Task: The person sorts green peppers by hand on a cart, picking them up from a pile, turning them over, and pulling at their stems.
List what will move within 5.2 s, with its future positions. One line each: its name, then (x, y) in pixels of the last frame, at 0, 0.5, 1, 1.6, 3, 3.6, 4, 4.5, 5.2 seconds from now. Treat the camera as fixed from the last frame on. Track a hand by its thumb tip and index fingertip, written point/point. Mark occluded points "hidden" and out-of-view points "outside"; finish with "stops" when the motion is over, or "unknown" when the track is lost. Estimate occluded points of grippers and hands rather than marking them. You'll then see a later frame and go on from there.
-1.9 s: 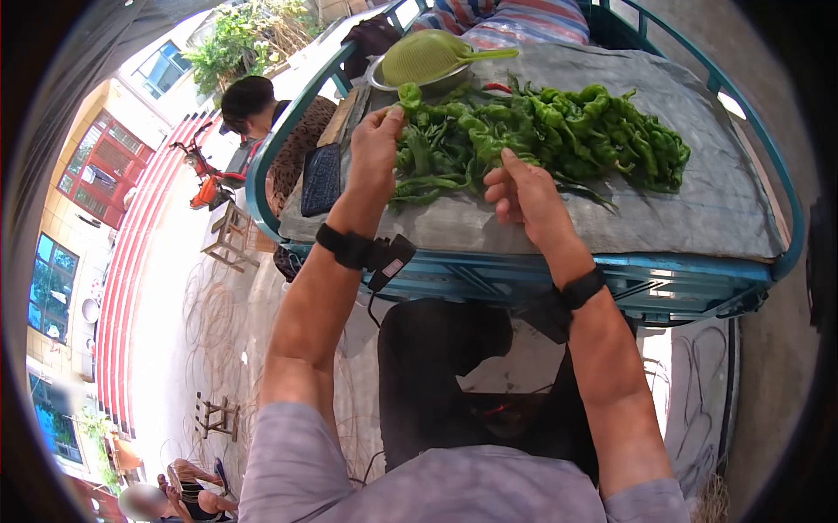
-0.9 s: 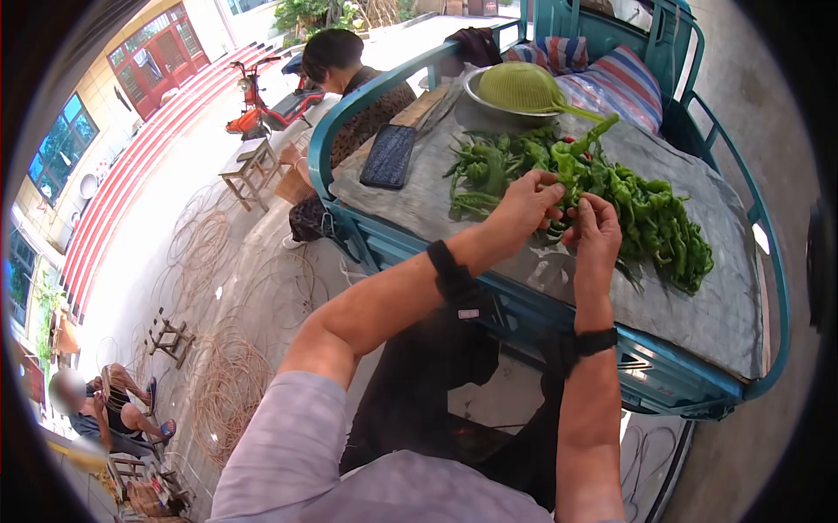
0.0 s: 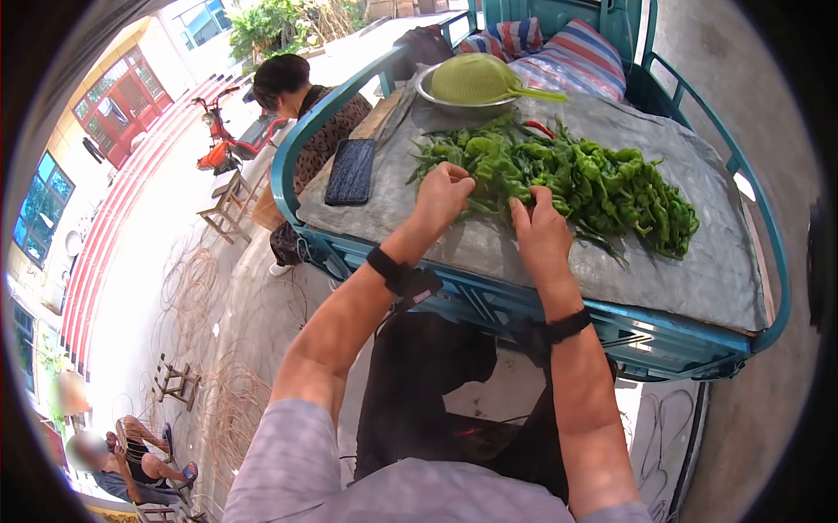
long wrinkled light green pepper: (492, 165) (492, 165) (489, 140) (493, 182) (493, 182) hidden hidden hidden hidden
crinkled light green pepper: hidden hidden hidden (502, 158) (500, 124) (505, 161) (508, 137) hidden hidden
left hand: (472, 181)/(464, 178) (504, 208)/(502, 202) (514, 164)/(497, 167) (479, 144)/(472, 138) (460, 82)/(466, 103) (484, 129)/(481, 144) (522, 156)/(499, 168) (528, 192)/(531, 174) (514, 115)/(507, 115)
right hand: (515, 202)/(534, 190) (537, 193)/(537, 183) (525, 223)/(529, 189) (549, 228)/(539, 212) (541, 213)/(558, 180) (523, 198)/(502, 202) (506, 222)/(505, 214) (499, 232)/(495, 228) (514, 238)/(510, 240)

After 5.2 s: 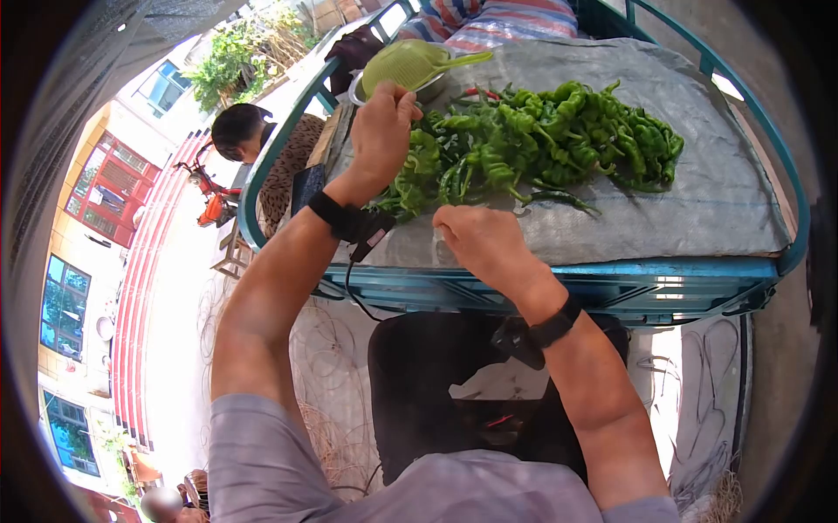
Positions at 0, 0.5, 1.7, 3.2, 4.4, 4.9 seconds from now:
left hand: (415, 99)/(410, 101) (401, 126)/(404, 120) (467, 189)/(445, 174) (419, 165)/(407, 171) (484, 213)/(485, 191) (370, 194)/(420, 157)
right hand: (450, 226)/(448, 228) (444, 227)/(442, 226) (446, 229)/(447, 228) (511, 190)/(520, 171) (533, 161)/(547, 156) (497, 174)/(507, 182)

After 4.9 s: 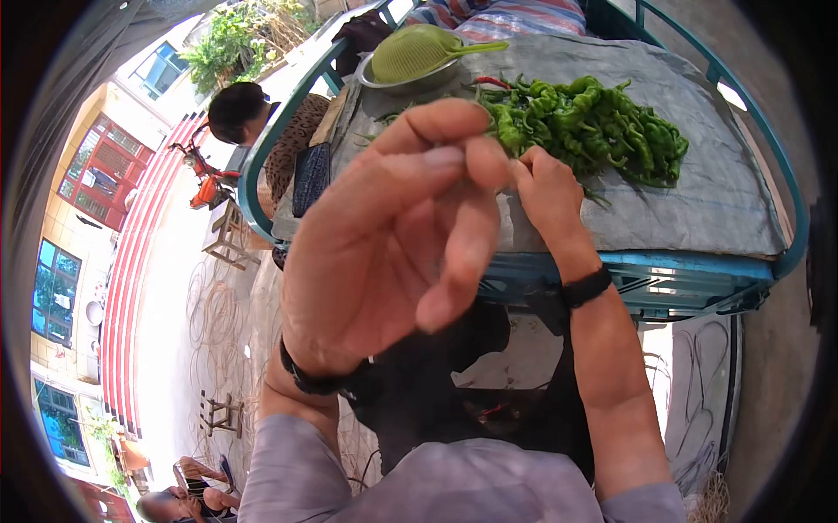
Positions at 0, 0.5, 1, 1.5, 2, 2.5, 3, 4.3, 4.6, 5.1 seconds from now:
curly green pepper: hidden hidden hidden hidden hidden (509, 116) (521, 116) (513, 60) (485, 123) (495, 126)
left hand: (437, 147)/(495, 115) (490, 161)/(495, 153) (493, 190)/(495, 182) (482, 184)/(484, 177) (505, 181)/(512, 171) (528, 170)/(530, 149) (523, 179)/(521, 157) (510, 176)/(511, 166) (504, 173)/(504, 163) (510, 175)/(502, 150)
right hand: (514, 159)/(522, 168) (536, 152)/(551, 166) (521, 154)/(542, 156) (517, 144)/(537, 138) (523, 156)/(540, 135) (532, 158)/(538, 136) (550, 144)/(545, 134) (529, 38)/(532, 35) (508, 110)/(520, 111) (554, 133)/(559, 118)

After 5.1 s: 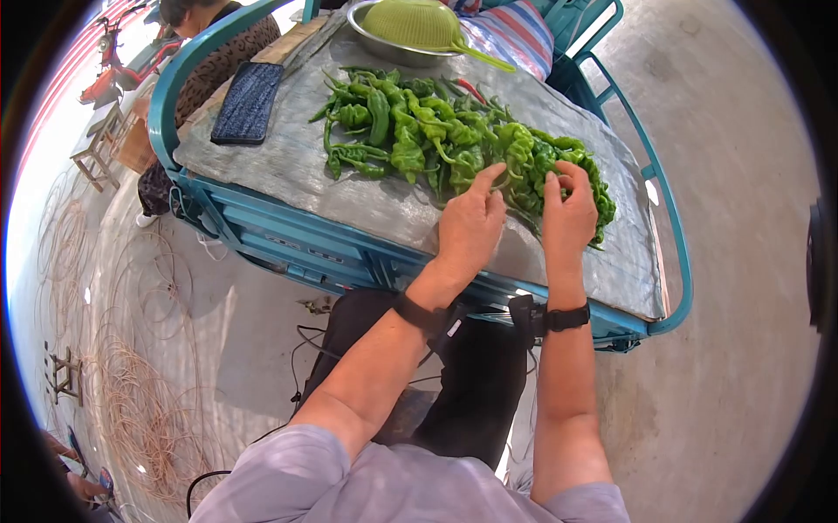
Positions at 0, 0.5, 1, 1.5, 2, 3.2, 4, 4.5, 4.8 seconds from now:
slender green pepper: (560, 141) (562, 137) (520, 134) hidden hidden hidden hidden hidden hidden
broad green pepper: hidden hidden hidden (553, 162) (582, 141) (557, 110) (519, 148) (519, 148) hidden
left hand: (498, 194)/(497, 168) (490, 193)/(493, 184) (492, 191)/(494, 185) (493, 191)/(496, 188) (500, 193)/(502, 189) (511, 182)/(509, 183) (494, 177)/(499, 182) (512, 195)/(513, 194) (524, 189)/(525, 182)
right hand: (550, 178)/(558, 167) (597, 140)/(600, 142) (540, 139)/(532, 137) (547, 178)/(563, 161) (580, 167)/(599, 162) (578, 155)/(576, 148) (550, 194)/(557, 179) (545, 190)/(557, 182) (551, 199)/(568, 182)

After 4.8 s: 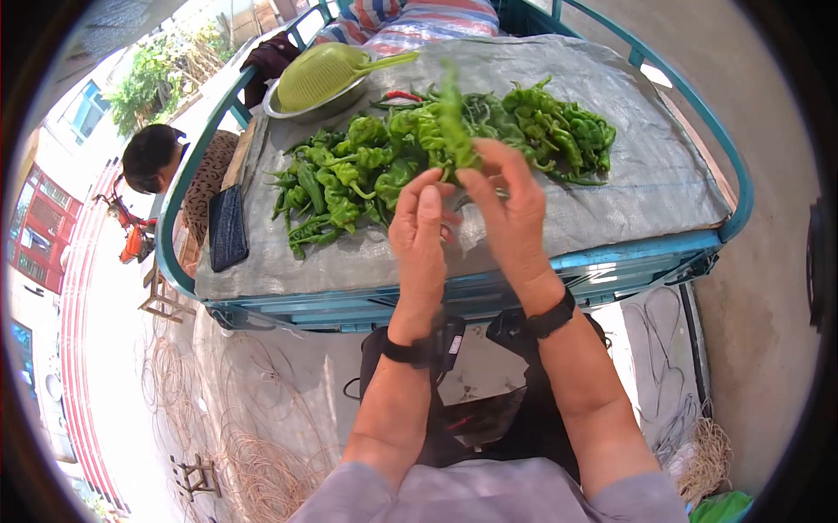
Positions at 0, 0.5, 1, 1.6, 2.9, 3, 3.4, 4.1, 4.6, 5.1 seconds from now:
long tapered light green pepper: (454, 124) (349, 163) (461, 112) (463, 101) hidden hidden (444, 126) hidden hidden hidden
large wrinkled green pepper: hidden (538, 115) (538, 115) (528, 102) (531, 120) (531, 120) (517, 124) (417, 103) (409, 128) (382, 132)
left hand: (425, 188)/(439, 173) (371, 187)/(388, 167) (495, 160)/(464, 141) (480, 132)/(466, 105) (483, 123)/(460, 92) (489, 135)/(476, 118) (498, 170)/(489, 158) (457, 152)/(438, 135) (431, 166)/(407, 147) (436, 165)/(432, 157)
right hand: (463, 177)/(471, 147) (512, 187)/(507, 158) (511, 192)/(508, 165) (554, 139)/(553, 121) (533, 165)/(537, 164) (533, 161)/(535, 159) (538, 147)/(528, 146) (518, 172)/(521, 169) (514, 168)/(522, 164) (562, 141)/(558, 145)

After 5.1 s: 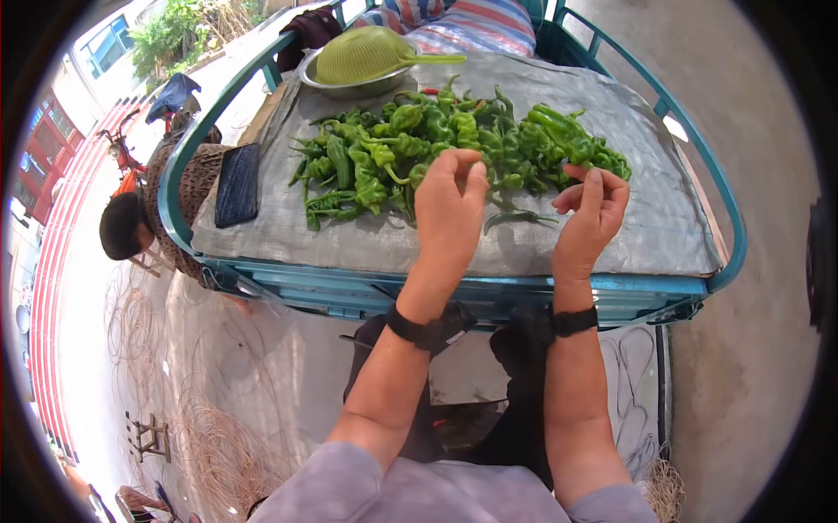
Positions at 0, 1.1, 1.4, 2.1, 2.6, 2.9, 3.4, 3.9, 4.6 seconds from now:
long twisted light green pepper: (558, 133) (548, 136) (550, 147) (462, 131) (472, 133) (490, 144) stops
small twisted green pepper: hidden hidden hidden hidden (561, 144) (541, 115) (516, 142) hidden hidden
small curled green pepper: hidden hidden hidden hidden hidden (574, 128) (574, 128) (567, 131) (551, 149)
left hand: (480, 167)/(475, 158) (468, 179)/(468, 170) (481, 180)/(482, 172) (478, 157)/(486, 164) (474, 151)/(486, 167) (474, 166)/(480, 160) (456, 165)/(463, 161) (462, 165)/(469, 161) (472, 173)/(478, 168)
right hand: (597, 172)/(592, 174) (579, 131)/(569, 137) (591, 157)/(581, 151) (540, 164)/(528, 160) (495, 189)/(507, 160) (540, 141)/(555, 134) (569, 167)/(573, 150) (569, 155)/(585, 146) (561, 155)/(565, 138)

